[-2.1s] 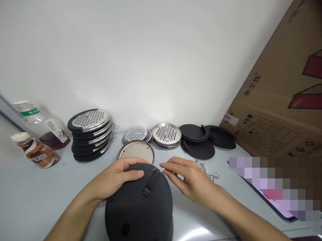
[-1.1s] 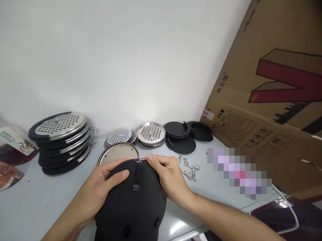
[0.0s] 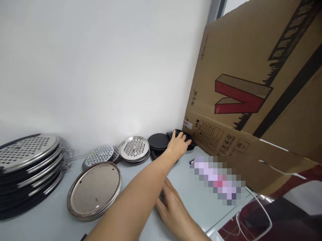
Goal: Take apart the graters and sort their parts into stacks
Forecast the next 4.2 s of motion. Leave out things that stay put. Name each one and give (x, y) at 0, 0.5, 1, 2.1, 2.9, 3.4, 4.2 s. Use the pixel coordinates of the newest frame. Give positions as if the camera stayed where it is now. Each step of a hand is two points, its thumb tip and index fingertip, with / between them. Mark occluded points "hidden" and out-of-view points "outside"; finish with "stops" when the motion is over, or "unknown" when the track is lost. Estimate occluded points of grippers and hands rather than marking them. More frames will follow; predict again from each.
black plastic grater cover: (184, 140) (187, 146) stops
small metal clip: hidden hidden hidden (119, 190) (120, 207) (127, 194) (119, 199)
left hand: (184, 145)/(190, 141) outside/(143, 237) (82, 214)/(94, 188) (111, 198)/(121, 191) (107, 212)/(120, 186) (105, 207)/(118, 195) (109, 207)/(119, 193)
right hand: (155, 192)/(151, 175) (169, 182)/(167, 172) (138, 207)/(129, 175) (121, 192)/(120, 187) (122, 199)/(125, 202) (129, 181)/(129, 184) (124, 197)/(121, 200)

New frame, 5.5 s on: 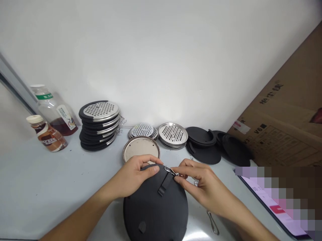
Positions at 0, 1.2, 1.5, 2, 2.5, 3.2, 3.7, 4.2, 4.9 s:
black plastic grater cover: (156, 205) (156, 191) (158, 191) (159, 177) (209, 132) (204, 132) stops
small metal clip: (170, 171) (170, 160) (169, 160) (212, 160) hidden hidden hidden hidden hidden
black plastic grater cover: (82, 114) (82, 114) (82, 114) (82, 114) (82, 114) (82, 114) (78, 107) (72, 100) (129, 176)
perforated steel grater lid: (101, 110) (101, 110) (101, 110) (101, 110) (101, 110) (101, 110) (98, 107) (94, 105) (154, 171)
left hand: (159, 165)/(162, 164) (158, 161)/(158, 158) (159, 162)/(158, 160) (165, 148)/(162, 145) (220, 134)/(221, 136) (137, 116)/(138, 112) unknown
right hand: (177, 176)/(167, 172) (175, 161)/(173, 165) (176, 160)/(174, 164) (219, 160)/(215, 166) (210, 186)/(204, 177) (174, 172)/(171, 178) (169, 166)/(166, 151) (174, 193)/(168, 169) (174, 170)/(163, 157)

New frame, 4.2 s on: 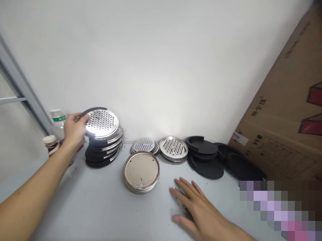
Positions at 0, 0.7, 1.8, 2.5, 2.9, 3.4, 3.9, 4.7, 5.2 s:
black plastic grater cover: (85, 120) (133, 191) (167, 222) (169, 226) stops
perforated steel grater lid: (102, 124) (156, 185) (199, 167) (191, 188) (186, 184) (169, 175) (187, 156) (182, 160) (171, 166)
round steel tray: hidden hidden (194, 171) (174, 188) (168, 184) (137, 155) (139, 163) (141, 173) (138, 175)
left hand: (91, 114)/(87, 111) (142, 166)/(143, 152) (157, 195)/(158, 182) (184, 226)/(184, 176) (178, 204)/(176, 169) (126, 143)/(134, 141) (133, 156)/(134, 145) (124, 166)/(134, 160) (162, 179)/(160, 160)
right hand: (177, 210)/(170, 184) (174, 184)/(164, 171) (189, 157)/(187, 161) (194, 166)/(175, 149) (188, 170)/(174, 150) (186, 157)/(170, 157) (198, 148)/(192, 143) (194, 149)/(185, 145) (184, 155)/(174, 150)

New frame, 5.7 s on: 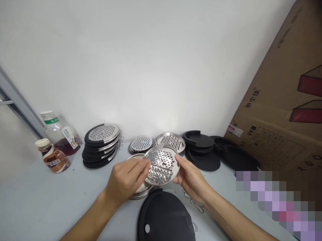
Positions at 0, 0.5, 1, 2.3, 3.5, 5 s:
perforated steel grater lid: (170, 163) (171, 139) (170, 141) (168, 141) stops
perforated steel disc: (159, 167) (142, 138) (142, 141) hidden (141, 140) (141, 140)
black plastic grater cover: (87, 137) (87, 137) (87, 137) (120, 141) (181, 218) (181, 219)
perforated steel grater lid: (104, 133) (104, 133) (104, 133) (138, 135) (185, 159) (178, 166)
left hand: (145, 165)/(150, 163) (135, 134)/(134, 134) (135, 140)/(134, 139) (123, 136)/(122, 124) (162, 214)/(164, 188) (160, 157)/(167, 145)
right hand: (173, 156)/(167, 154) (182, 141)/(181, 138) (179, 147)/(183, 150) (192, 141)/(184, 139) (187, 145)/(183, 140) (193, 151)/(178, 146)

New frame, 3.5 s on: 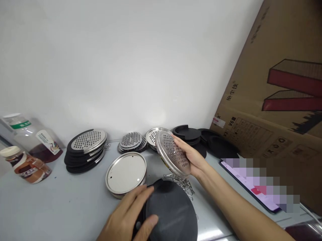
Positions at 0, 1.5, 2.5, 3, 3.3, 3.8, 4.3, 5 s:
perforated steel grater lid: (173, 153) (162, 163) (180, 184) stops
round steel tray: hidden (157, 145) (128, 178) (127, 179) (130, 179) (148, 183) stops
lilac-tinted perforated disc: hidden hidden (127, 161) (126, 161) (129, 161) (146, 163) stops
left hand: (151, 210)/(153, 184) (146, 155)/(153, 142) (122, 156)/(122, 139) (120, 154)/(122, 141) (119, 145)/(123, 139) (130, 148)/(133, 141) (131, 149)/(133, 143) (134, 150)/(133, 140)
right hand: (174, 140)/(171, 135) (178, 145)/(164, 142) (192, 157)/(186, 151) (179, 155)/(176, 155) (164, 155)/(161, 152) (158, 157)/(155, 147) (160, 158)/(158, 146) (161, 152)/(159, 163)

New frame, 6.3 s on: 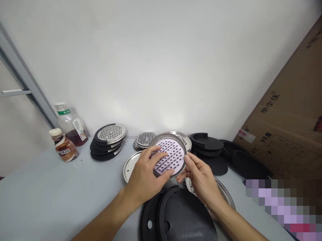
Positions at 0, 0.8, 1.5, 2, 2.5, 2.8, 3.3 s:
lilac-tinted perforated disc: (169, 156) (149, 138) (130, 141) (130, 141) (130, 141) (135, 137) (136, 137)
left hand: (170, 169)/(168, 154) (150, 141)/(149, 132) (104, 131)/(101, 135) (103, 131)/(96, 131) (98, 131)/(96, 128) (143, 137)/(137, 133) (142, 139)/(138, 134)
right hand: (184, 157)/(178, 158) (162, 168)/(162, 156) (182, 158)/(178, 155) (183, 158)/(180, 155) (181, 161)/(178, 158) stops

